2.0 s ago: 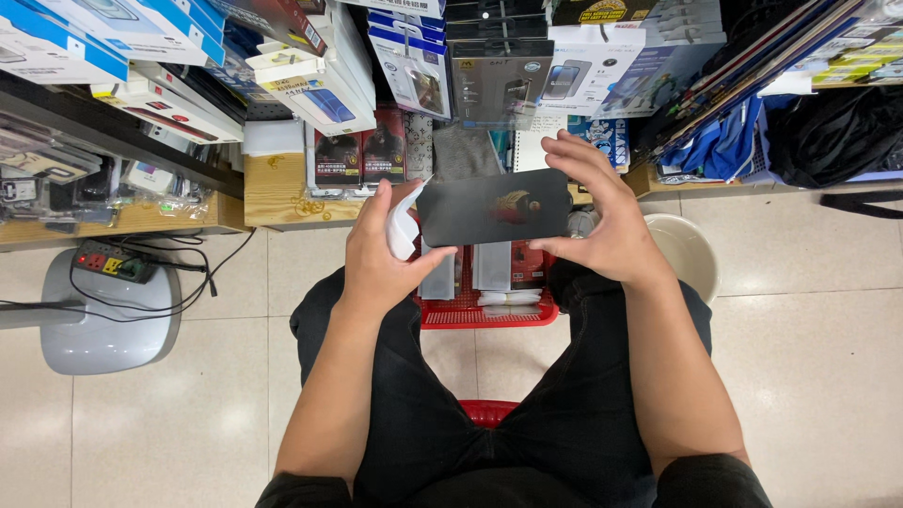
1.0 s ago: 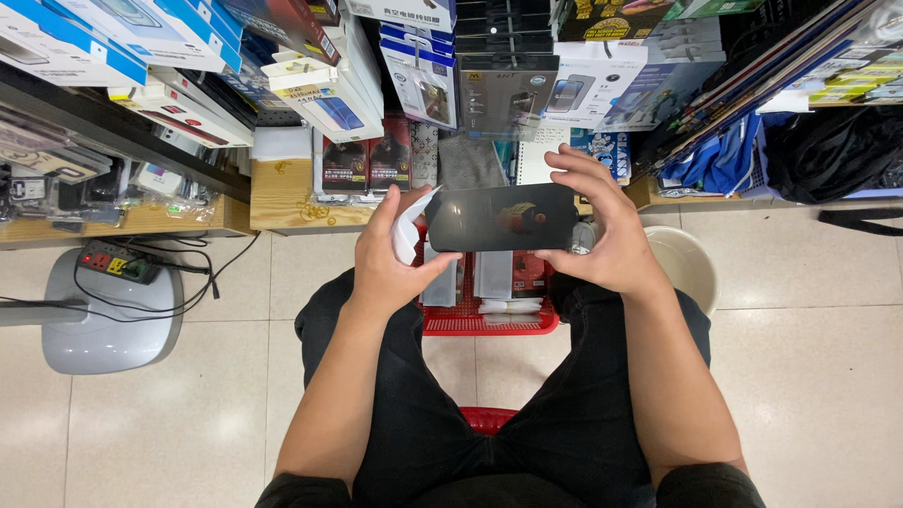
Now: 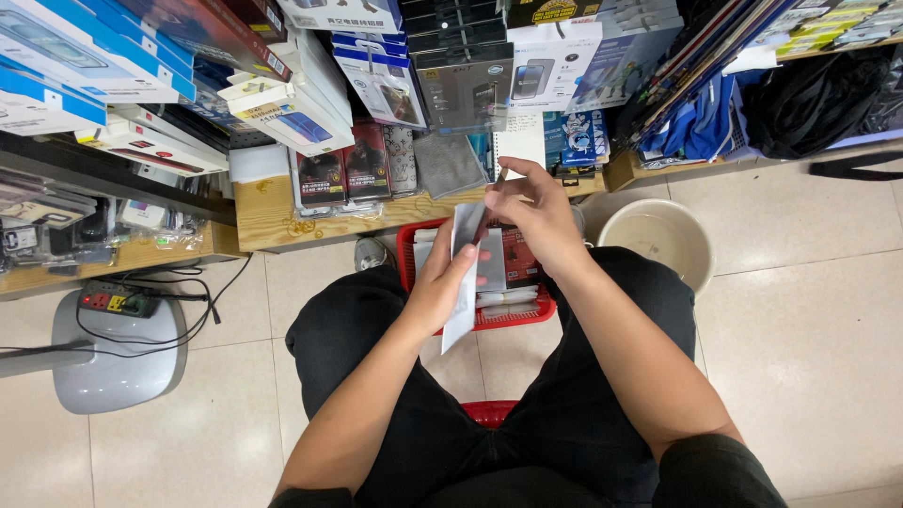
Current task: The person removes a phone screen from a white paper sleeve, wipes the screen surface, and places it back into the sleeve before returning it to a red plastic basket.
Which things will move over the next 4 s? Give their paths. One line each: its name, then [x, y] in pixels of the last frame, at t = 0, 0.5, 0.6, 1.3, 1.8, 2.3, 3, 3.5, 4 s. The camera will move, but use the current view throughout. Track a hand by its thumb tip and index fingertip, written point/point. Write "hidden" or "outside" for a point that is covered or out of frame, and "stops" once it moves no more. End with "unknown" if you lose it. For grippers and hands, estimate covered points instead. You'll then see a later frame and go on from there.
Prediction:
black glass screen protector: [488, 212] [562, 208] [585, 199] [576, 211] [550, 225] [538, 223] [510, 233] [461, 248] hidden
white paper sleeve: [461, 275] [479, 308] [477, 309] [477, 316] [485, 328] [485, 335] [488, 322] [459, 300] [446, 289]
left hand: [471, 246]/[468, 214] [480, 260]/[509, 264] [484, 260]/[501, 260] [502, 284]/[482, 297] [513, 289]/[504, 304] [509, 292]/[510, 303] [506, 279]/[501, 285] [462, 254]/[463, 257] [444, 237]/[446, 238]
right hand: [487, 196]/[498, 160] [663, 133]/[559, 120] [693, 126]/[593, 107] [630, 128]/[550, 143] [598, 139]/[521, 161] [594, 144]/[514, 157] [564, 153]/[487, 168] [514, 188]/[461, 186] [445, 251]/[435, 230]

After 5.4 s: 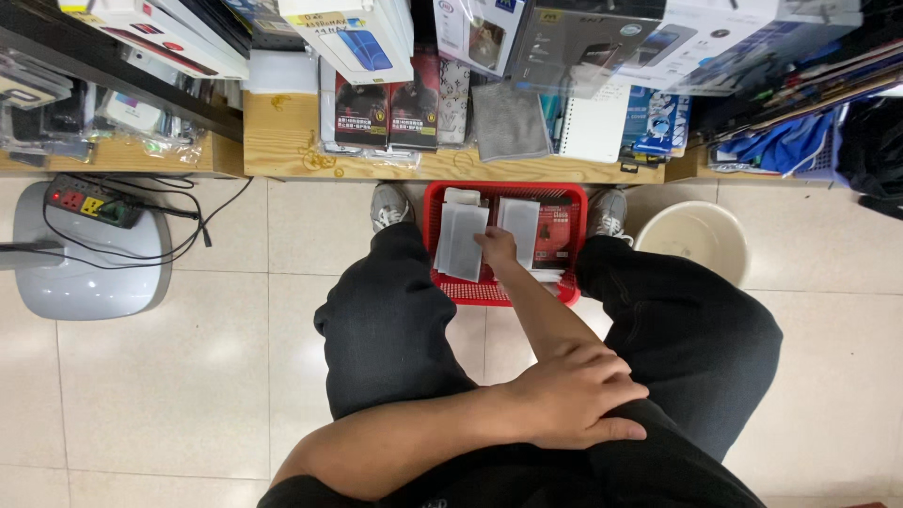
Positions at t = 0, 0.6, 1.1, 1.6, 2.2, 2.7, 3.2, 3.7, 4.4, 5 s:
white paper sleeve: [518, 230] [518, 226] [511, 208] [580, 243] [561, 243] [535, 261] [529, 254] [544, 257] [508, 237] [502, 244]
left hand: [639, 433]/[642, 394] [616, 374]/[612, 332] [591, 310]/[602, 265] [552, 194]/[560, 193] [512, 201]/[567, 201] [461, 191]/[548, 141] [469, 183]/[567, 174] [489, 188]/[581, 188] [454, 163]/[468, 161] [466, 164]/[474, 183]
right hand: [475, 234]/[476, 233] [506, 237]/[531, 237] [497, 207]/[503, 198] [550, 225]/[546, 206] [519, 283]/[519, 281] [512, 302]/[508, 297] [509, 292]/[503, 294] [514, 282]/[500, 277] [507, 280]/[496, 279] [526, 302]/[512, 281]

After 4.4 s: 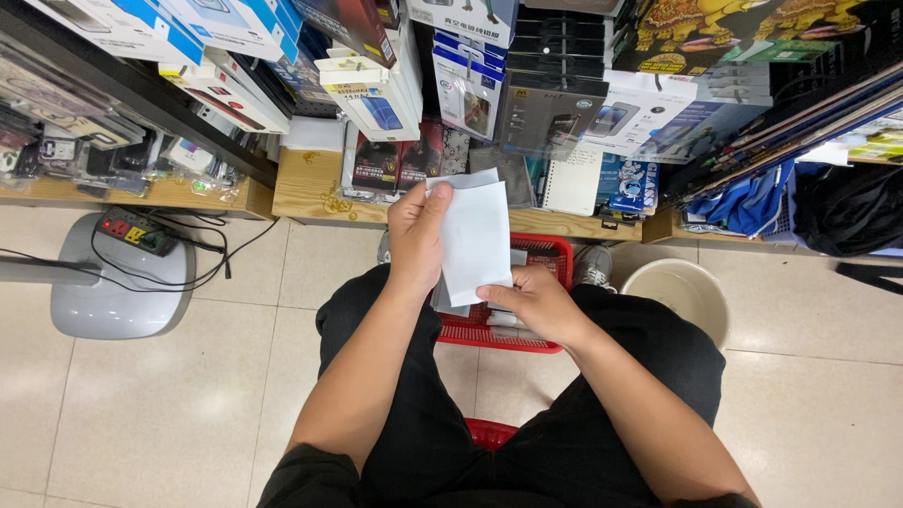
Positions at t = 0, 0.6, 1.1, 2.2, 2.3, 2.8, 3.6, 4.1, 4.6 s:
white paper sleeve: [473, 237] [474, 241] [501, 297] [505, 299] [504, 300] [511, 282] [539, 260] [530, 299] [540, 312]
black glass screen protector: hidden hidden hidden [549, 253] [551, 257] [563, 235] [592, 216] [589, 229] [602, 238]
left hand: [441, 191]/[453, 192] [450, 191]/[456, 207] [531, 252]/[508, 274] [534, 272]/[536, 265] [533, 275]/[535, 268] [519, 259]/[532, 227] [505, 268]/[514, 257] [515, 270]/[535, 262] [552, 262]/[595, 288]
right hand: [481, 290]/[473, 290] [496, 309]/[486, 292] [549, 251]/[544, 255] [573, 236]/[566, 235] [579, 236]/[570, 232] [587, 219]/[586, 211] [633, 199]/[636, 190] [630, 197]/[635, 189] [692, 208]/[617, 164]

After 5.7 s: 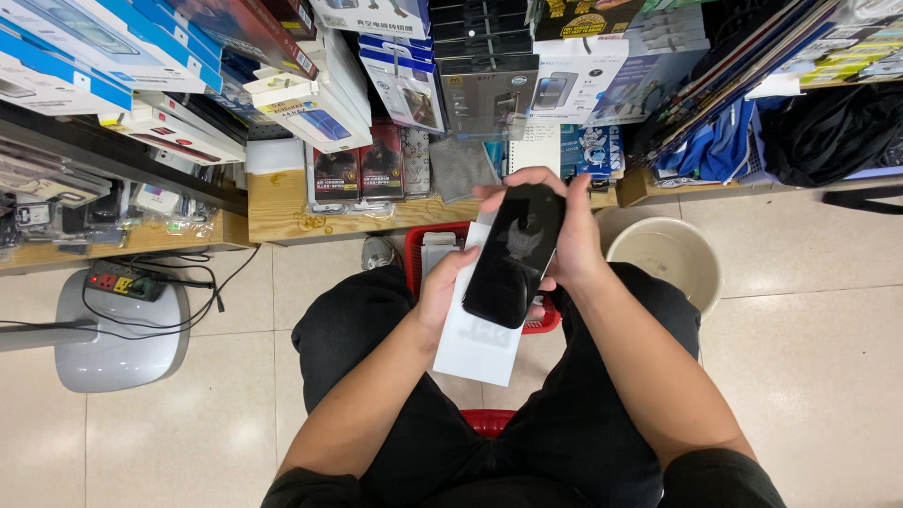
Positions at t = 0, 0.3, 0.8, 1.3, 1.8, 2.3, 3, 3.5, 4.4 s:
white paper sleeve: [478, 310] [472, 297] [445, 267] [456, 271] [421, 249] [427, 254] [426, 252] [401, 242] [446, 270]
black glass screen protector: [514, 255] [496, 264] [456, 243] [471, 247] [421, 228] [436, 232] [435, 232] [395, 217] [454, 247]
left hand: [486, 240]/[535, 252] [471, 243]/[516, 244] [419, 226]/[485, 208] [444, 244]/[489, 226] [386, 210]/[435, 187] [400, 210]/[451, 193] [402, 208]/[454, 193] [357, 202]/[409, 178] [423, 222]/[467, 213]
right hand: [592, 171]/[510, 181] [557, 185]/[479, 189] [556, 181]/[550, 216] [496, 253]/[493, 177] [447, 317]/[424, 258] [482, 231]/[491, 225] [431, 345]/[406, 278] [431, 343]/[406, 298] [487, 241]/[479, 175]

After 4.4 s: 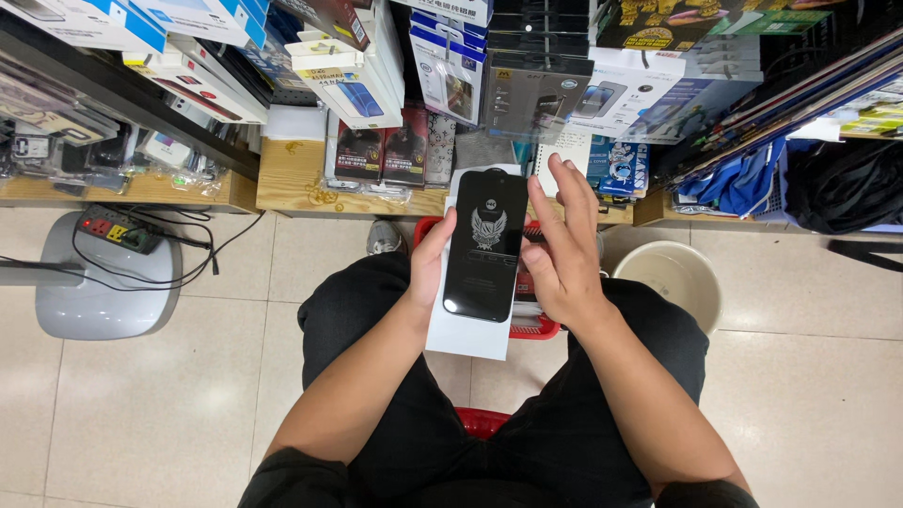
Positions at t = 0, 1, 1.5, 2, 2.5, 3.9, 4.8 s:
white paper sleeve: [474, 268] [431, 227] [442, 243] [456, 251] [492, 268] [500, 270] [454, 252]
black glass screen protector: [485, 246] [424, 203] [436, 215] [467, 230] [514, 266] [524, 261] [463, 223]
left hand: [458, 217]/[503, 213] [375, 175]/[432, 153] [390, 186]/[463, 178] [441, 200]/[442, 157] [491, 241]/[500, 182] [521, 275]/[509, 202] [421, 184]/[492, 183]
right hand: [529, 246]/[531, 177] [479, 343]/[455, 281] [494, 327]/[472, 274] [478, 366]/[449, 308] [528, 331]/[491, 260] [552, 263]/[538, 194] [457, 364]/[431, 307]

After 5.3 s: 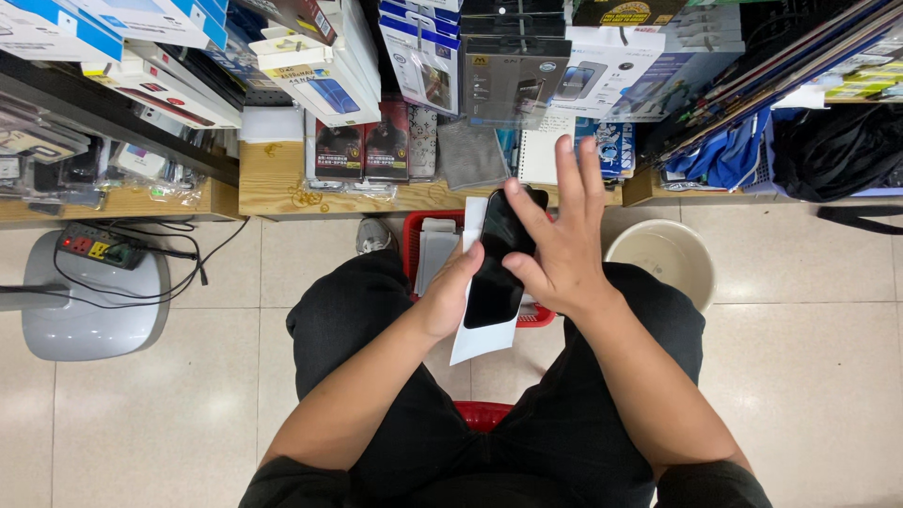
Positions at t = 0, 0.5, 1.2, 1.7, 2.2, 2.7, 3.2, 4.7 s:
white paper sleeve: [481, 285] [470, 273] [423, 246] [439, 252] [471, 281] [478, 283] [476, 274] [469, 242]
black glass screen protector: [501, 258] [484, 248] [417, 215] [437, 222] [488, 257] [500, 262] [490, 250] [615, 247]
left hand: [483, 240]/[512, 213] [446, 210]/[501, 192] [369, 188]/[455, 172] [385, 190]/[461, 173] [460, 232]/[511, 223] [464, 240]/[502, 225] [467, 242]/[501, 208] [454, 215]/[467, 196]
right hand: [504, 265]/[503, 184] [461, 310]/[451, 232] [465, 327]/[437, 265] [479, 315]/[455, 254] [495, 304]/[469, 242] [482, 304]/[468, 233] [528, 247]/[532, 168] [680, 192]/[632, 159]

